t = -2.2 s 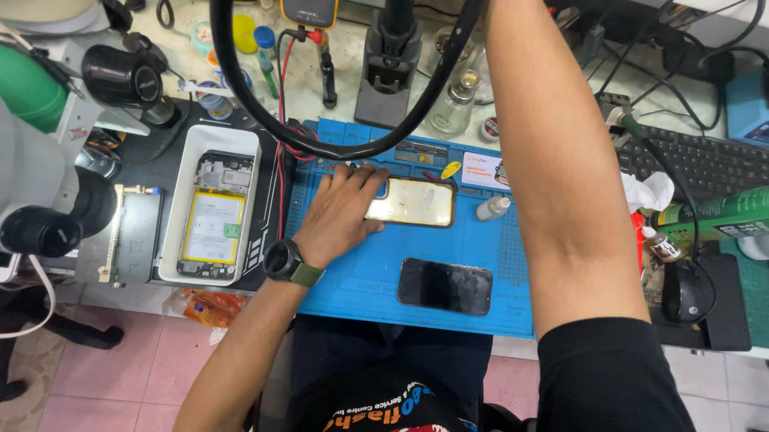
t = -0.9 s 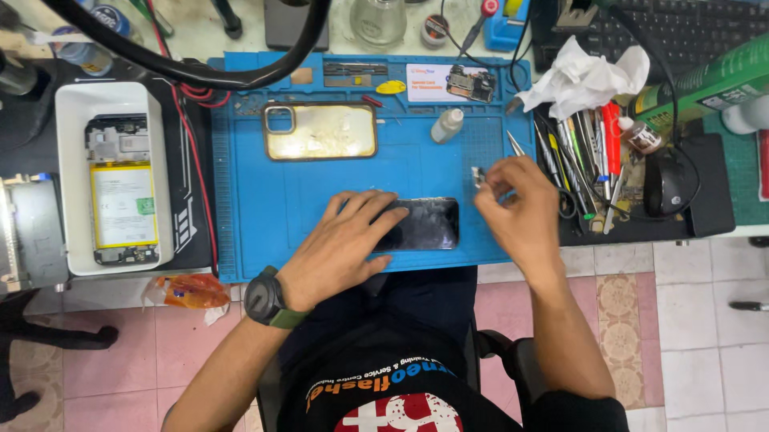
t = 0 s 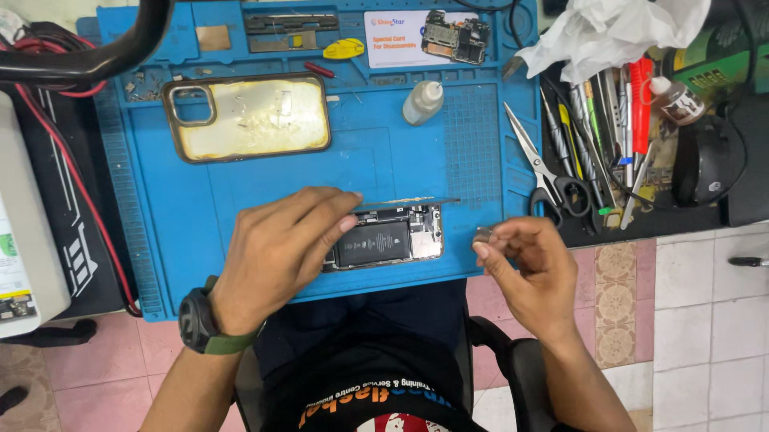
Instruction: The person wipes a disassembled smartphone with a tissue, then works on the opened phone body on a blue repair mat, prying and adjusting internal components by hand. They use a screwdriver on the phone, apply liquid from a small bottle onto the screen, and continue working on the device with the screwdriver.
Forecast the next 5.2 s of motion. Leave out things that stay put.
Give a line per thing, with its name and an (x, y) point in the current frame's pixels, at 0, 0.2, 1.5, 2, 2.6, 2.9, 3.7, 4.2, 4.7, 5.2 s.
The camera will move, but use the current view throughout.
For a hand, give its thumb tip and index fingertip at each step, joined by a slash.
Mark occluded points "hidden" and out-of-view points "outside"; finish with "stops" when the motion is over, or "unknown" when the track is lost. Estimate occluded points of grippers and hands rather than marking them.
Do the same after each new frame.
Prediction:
black smartphone with loose screen: (375, 234) (366, 217) (355, 208) (364, 206) (368, 207) (365, 209) stops
small metal phone component: (485, 235) (454, 218) (397, 196) hidden hidden hidden hidden hidden hidden hidden
left hand: (351, 222)/(353, 201) (350, 207)/(352, 173) (327, 198)/(349, 161) (372, 204)/(387, 197) (391, 215)/(387, 208) (390, 221)/(384, 209) (383, 215)/(380, 203) (384, 217)/(382, 195) (383, 221)/(379, 201) (385, 222)/(378, 203)
right hand: (480, 251)/(488, 235) (458, 226)/(463, 207) (413, 201)/(407, 184) (410, 212)/(404, 190) (454, 224)/(434, 199) (409, 225)/(407, 201) (402, 216)/(401, 197) (402, 216)/(401, 195) (402, 219)/(400, 201) (400, 217)/(399, 201)

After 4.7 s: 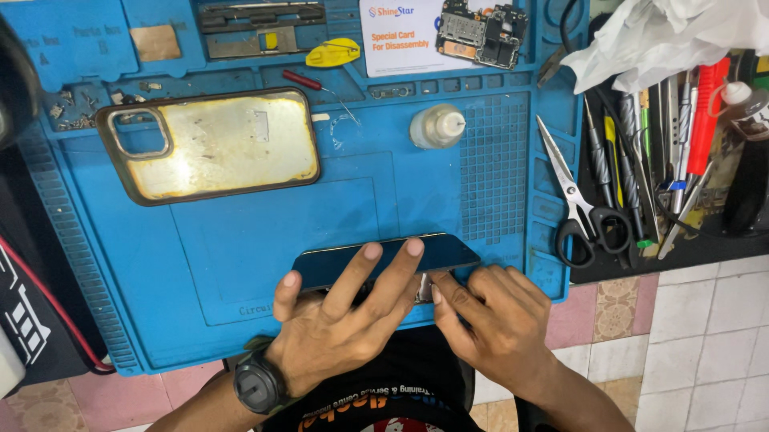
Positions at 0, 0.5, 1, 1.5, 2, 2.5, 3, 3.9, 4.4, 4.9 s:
black smartphone with loose screen: (382, 270) (381, 269) (383, 261) (381, 254) (378, 256) (382, 258) (380, 261) (382, 266) (383, 270) (378, 295)
left hand: (413, 293)/(409, 268) (416, 294)/(407, 270) (409, 286)/(409, 259) (410, 282)/(404, 259) (409, 279)/(406, 250) (411, 277)/(407, 238) (416, 282)/(411, 246) (411, 287)/(401, 268) (411, 290)/(401, 273) (436, 351)/(409, 291)
right hand: (437, 291)/(435, 271) (435, 289)/(434, 270) (444, 276)/(448, 262) (438, 273)/(445, 262) (427, 279)/(433, 266) (435, 278)/(438, 264) (436, 277)/(437, 272) (484, 278)/(478, 260) (530, 254)/(527, 234) (609, 282)/(602, 291)

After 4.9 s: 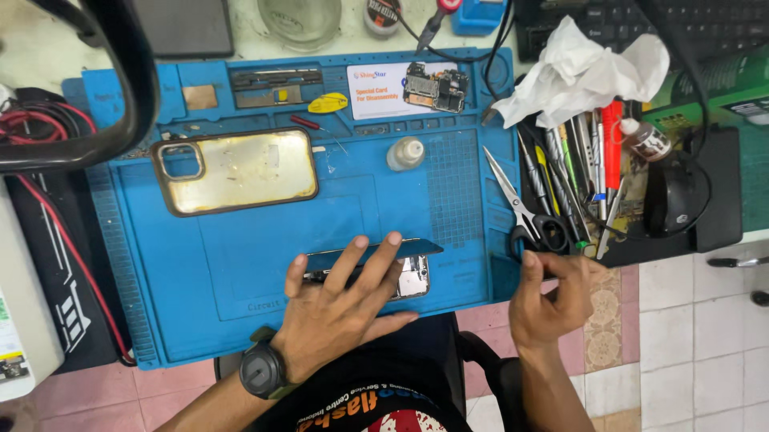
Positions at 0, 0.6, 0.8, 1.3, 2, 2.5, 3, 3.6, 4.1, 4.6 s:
black smartphone with loose screen: (367, 270) (366, 312) (363, 325) (356, 322) (349, 304) (353, 303) (346, 297) (316, 262) (323, 298) (317, 303)
gray spiral-grip precision screwdriver: (535, 180) (535, 180) (544, 179) (574, 199) (570, 204) (559, 183) (556, 177) (556, 177) hidden hidden
left hand: (414, 313)/(390, 266) (402, 344)/(386, 304) (403, 359)/(382, 316) (389, 353)/(367, 313) (386, 338)/(362, 305) (391, 333)/(364, 306) (384, 326)/(354, 311) (352, 291)/(342, 261) (362, 316)/(356, 294) (350, 319)/(346, 295)
right hand: (536, 248)/(534, 258) (543, 233)/(561, 229) (554, 243)/(568, 238) (588, 243)/(601, 241) (573, 249)/(584, 244) (556, 226)/(570, 229) (586, 243)/(587, 257) (486, 171)/(504, 178) (147, 155)/(137, 133) (167, 145)/(121, 119)

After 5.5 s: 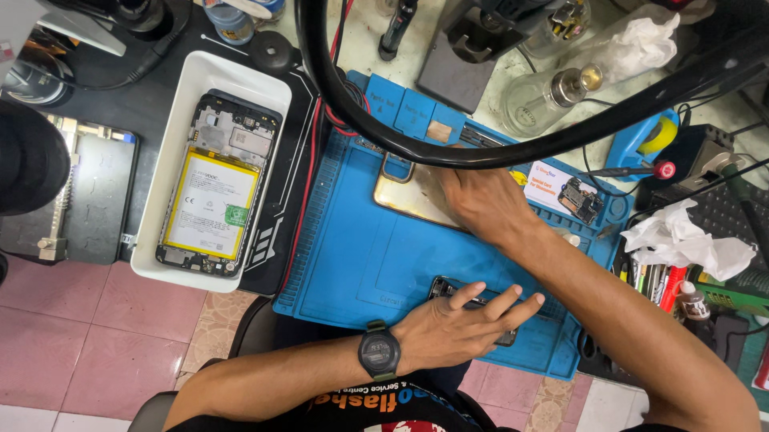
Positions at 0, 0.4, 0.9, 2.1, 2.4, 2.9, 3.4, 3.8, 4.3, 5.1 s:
black smartphone with loose screen: (476, 311) (478, 313) (479, 315) (481, 319) (482, 317) (484, 319) stops
left hand: (500, 327)/(502, 310) (502, 327)/(504, 311) (506, 337)/(502, 315) (509, 346)/(515, 321) (508, 345)/(517, 319) (508, 344)/(514, 319) (510, 349)/(511, 323) (509, 353)/(514, 325) (509, 353)/(521, 320) (510, 354)/(522, 322)
right hand: (452, 182)/(438, 157) (448, 188)/(448, 176) (449, 215)/(444, 200) (455, 180)/(454, 167) (452, 188)/(462, 174) (449, 216)/(447, 202) (447, 211)/(449, 197) (447, 210)/(448, 184) (455, 217)/(449, 197) (454, 201)/(456, 191)

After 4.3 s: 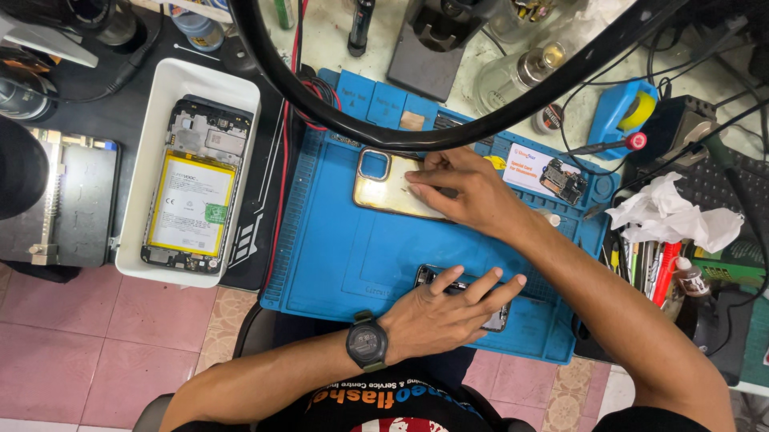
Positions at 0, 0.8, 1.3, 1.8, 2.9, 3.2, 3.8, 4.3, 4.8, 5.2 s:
black smartphone with loose screen: (461, 298) (462, 300) (465, 301) (468, 300) (467, 302) (468, 302) (468, 307) (469, 316) (476, 331) (484, 330)
green-capped precision screwdriver: hidden hidden hidden hidden hidden hidden hidden (665, 340) (641, 333) (648, 330)
left hand: (484, 326)/(493, 293) (485, 327)/(494, 295) (488, 329)/(496, 297) (493, 331)/(502, 294) (494, 335)/(503, 298) (495, 336)/(503, 298) (493, 338)/(507, 301) (489, 350)/(492, 315) (499, 367)/(501, 330) (508, 364)/(512, 328)
right hand: (418, 195)/(412, 176) (415, 180)/(417, 170) (450, 201)/(455, 192) (477, 247)/(473, 240) (471, 250)/(477, 239) (475, 250)/(479, 240) (488, 256)/(485, 244) (729, 305)/(733, 309) (636, 345)/(649, 345) (665, 350)/(670, 350)

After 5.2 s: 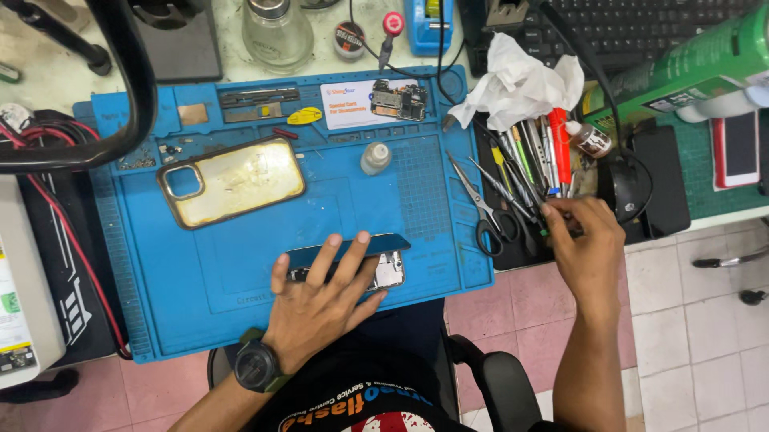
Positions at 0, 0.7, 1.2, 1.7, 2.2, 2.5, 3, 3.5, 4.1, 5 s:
black smartphone with loose screen: (345, 268) (338, 240) (332, 237) (332, 242) (336, 249) (337, 256) (335, 263) (332, 275) stops
green-capped precision screwdriver: (526, 196) (576, 199) (495, 166) (377, 168) (443, 174) (465, 208) (471, 256) (433, 284) (429, 285) (452, 287)
left hand: (384, 290)/(371, 255) (374, 263)/(362, 225) (369, 261)/(364, 220) (375, 269)/(362, 218) (377, 276)/(351, 241) (375, 284)/(346, 258) (374, 289)/(352, 253) (366, 293)/(352, 265) (361, 294)/(350, 264) (367, 298)/(349, 265)
right hand: (544, 209)/(550, 206) (590, 207)/(605, 207) (497, 157)/(515, 149) (379, 169)/(384, 147) (456, 157)/(470, 147) (481, 186)/(499, 184) (480, 240)/(501, 236) (441, 265)/(454, 263) (438, 266)/(451, 264) (459, 278)/(479, 271)

